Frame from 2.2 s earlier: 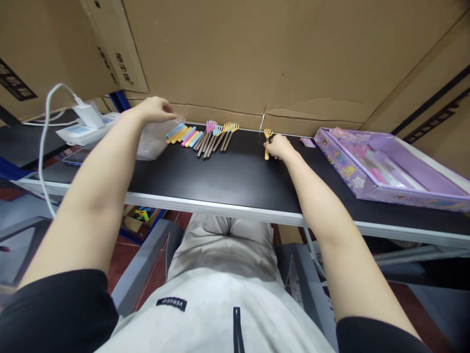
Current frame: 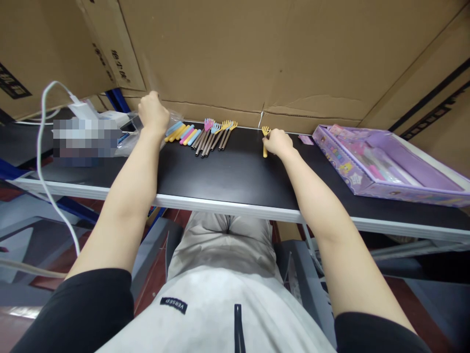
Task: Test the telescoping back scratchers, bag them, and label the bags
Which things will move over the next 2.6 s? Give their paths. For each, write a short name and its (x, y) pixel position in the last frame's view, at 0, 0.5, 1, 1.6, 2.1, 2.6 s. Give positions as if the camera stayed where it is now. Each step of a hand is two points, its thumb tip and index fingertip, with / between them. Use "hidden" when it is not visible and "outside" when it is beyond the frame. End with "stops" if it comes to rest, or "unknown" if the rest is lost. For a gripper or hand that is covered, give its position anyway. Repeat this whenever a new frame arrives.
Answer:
narrow clear plastic bag: (151, 82) (221, 114) (226, 128) (227, 129) (221, 122) (213, 131)
left hand: (162, 101)/(157, 97) (211, 109)/(205, 93) (214, 123)/(217, 115) (215, 124)/(219, 117) (213, 116)/(211, 107) (209, 119)/(210, 115)
right hand: (265, 140)/(267, 140) (241, 139)/(239, 118) (237, 128)/(232, 119) (227, 144)/(226, 124) (237, 121)/(237, 124) (228, 141)/(233, 139)

